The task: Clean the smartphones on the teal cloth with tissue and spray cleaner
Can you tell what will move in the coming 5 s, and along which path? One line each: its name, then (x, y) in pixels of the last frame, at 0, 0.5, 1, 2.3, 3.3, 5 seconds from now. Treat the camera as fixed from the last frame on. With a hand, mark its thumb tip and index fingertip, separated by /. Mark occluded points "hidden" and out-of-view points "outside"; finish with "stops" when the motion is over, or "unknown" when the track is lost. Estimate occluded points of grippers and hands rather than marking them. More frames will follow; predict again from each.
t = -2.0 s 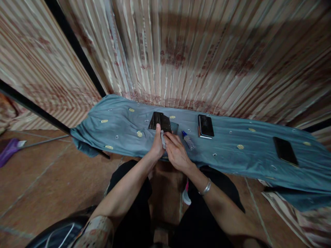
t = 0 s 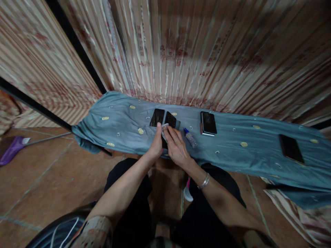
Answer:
black smartphone: (169, 128) (172, 136) (174, 138) (165, 128) (164, 129) hidden
crumpled white tissue: (164, 130) (171, 122) (174, 120) (171, 136) (161, 139) (177, 122)
left hand: (158, 124)/(172, 122) (172, 128)/(177, 126) (174, 130)/(179, 127) (161, 123)/(163, 123) (157, 123)/(168, 121) unknown
right hand: (169, 141)/(159, 129) (174, 132)/(167, 121) (178, 128)/(173, 115) (171, 138)/(168, 128) (165, 143)/(158, 136) (178, 126)/(174, 118)

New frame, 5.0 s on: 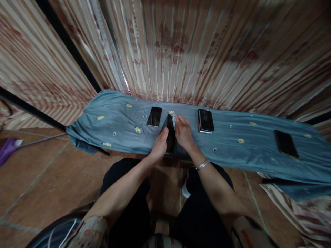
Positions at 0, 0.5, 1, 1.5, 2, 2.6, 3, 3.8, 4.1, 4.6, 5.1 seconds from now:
black smartphone: hidden (164, 129) (156, 125) (163, 125) (167, 133) (170, 136) (172, 133) (166, 129) (163, 128) (156, 125) (159, 128)
crumpled white tissue: (174, 120) (169, 123) (155, 138) (160, 130) (167, 120) (170, 120) (176, 118) (173, 126) (170, 130) (165, 140) (161, 137)
right hand: (176, 124)/(171, 116) (171, 130)/(166, 120) (159, 145)/(151, 134) (163, 140)/(154, 130) (169, 131)/(161, 120) (173, 126)/(167, 116) (177, 124)/(172, 114) (174, 127)/(170, 121) (171, 131)/(166, 124) (165, 140)/(160, 133) (162, 140)/(158, 135)

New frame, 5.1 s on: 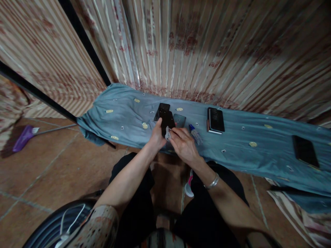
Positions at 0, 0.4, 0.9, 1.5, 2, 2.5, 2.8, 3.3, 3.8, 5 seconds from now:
black smartphone: (167, 125) (169, 124) (166, 121) (175, 129) (170, 123) (175, 125) (176, 134) (177, 130) (173, 126) hidden
crumpled white tissue: (168, 134) (166, 134) (170, 132) (177, 123) (164, 134) (169, 132) (176, 122) (183, 119) (180, 122) (184, 130)
left hand: (161, 119)/(171, 115) (162, 117)/(174, 116) (158, 112)/(171, 115) (168, 120)/(180, 118) (158, 115)/(173, 116) (165, 121)/(177, 118) (173, 122)/(181, 119) (174, 120)/(182, 118) (169, 117)/(176, 118) unknown
right hand: (170, 137)/(165, 132) (168, 137)/(162, 133) (172, 133)/(165, 127) (180, 126)/(174, 118) (168, 138)/(159, 131) (170, 133)/(163, 125) (179, 126)/(172, 116) (185, 120)/(180, 114) (182, 124)/(177, 117) (182, 129)/(178, 127)

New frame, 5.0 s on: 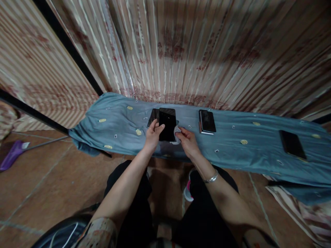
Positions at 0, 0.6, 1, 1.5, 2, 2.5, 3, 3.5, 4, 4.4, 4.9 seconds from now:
black smartphone: hidden (161, 123) (163, 124) (172, 132) (177, 135) (182, 138) (181, 137) (178, 136) (182, 139) (171, 127) (164, 124)
crumpled white tissue: (177, 134) (166, 138) (168, 137) (178, 132) (184, 127) (183, 125) (186, 128) (184, 127) (186, 125) (173, 132) (170, 136)
right hand: (174, 133)/(171, 131) (166, 141)/(163, 131) (167, 139)/(165, 130) (175, 131)/(173, 128) (183, 125)/(179, 125) (183, 122)/(180, 129) (183, 121)/(186, 130) (183, 124)/(181, 126) (185, 126)/(181, 121) (176, 138)/(168, 131) (175, 140)/(166, 136)

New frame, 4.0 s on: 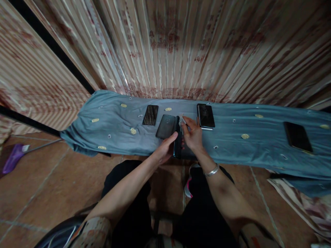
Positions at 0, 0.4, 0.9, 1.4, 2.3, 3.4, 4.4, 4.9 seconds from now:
black smartphone: (177, 137) (165, 124) (158, 122) (158, 123) (163, 126) (172, 135) stops
crumpled white tissue: (182, 122) (168, 130) (163, 135) (164, 139) (166, 137) (173, 125) stops
left hand: (178, 131)/(182, 137) (166, 119)/(169, 126) (162, 119)/(163, 126) (153, 116)/(162, 121) (158, 117)/(169, 123) (175, 128)/(179, 131) (167, 126)/(174, 129) (170, 126)/(176, 127)
right hand: (181, 123)/(177, 118) (171, 137)/(162, 129) (169, 139)/(159, 135) (169, 142)/(159, 140) (169, 140)/(162, 136) (177, 129)/(169, 124) (177, 127)/(171, 124) (177, 130)/(170, 125)

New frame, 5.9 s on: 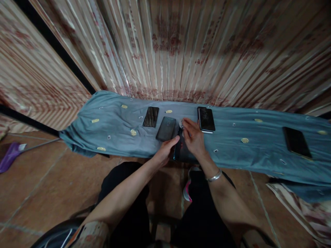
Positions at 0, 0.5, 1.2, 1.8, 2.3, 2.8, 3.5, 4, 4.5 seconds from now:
black smartphone: (178, 142) (172, 135) (170, 134) (170, 134) (173, 137) (167, 132) (164, 128) (171, 134) (174, 138)
crumpled white tissue: (182, 125) (171, 129) (164, 140) (170, 134) (177, 127) (168, 136) (168, 145) (176, 135) (183, 131)
left hand: (180, 135)/(181, 142) (174, 128)/(177, 132) unknown
right hand: (183, 128)/(177, 122) (175, 134)/(167, 128) (170, 143)/(159, 139) (173, 136)/(166, 133) (179, 129)/(174, 127) (171, 138)/(163, 134) (171, 145)/(162, 141) (177, 135)/(171, 130) (184, 127)/(179, 124)

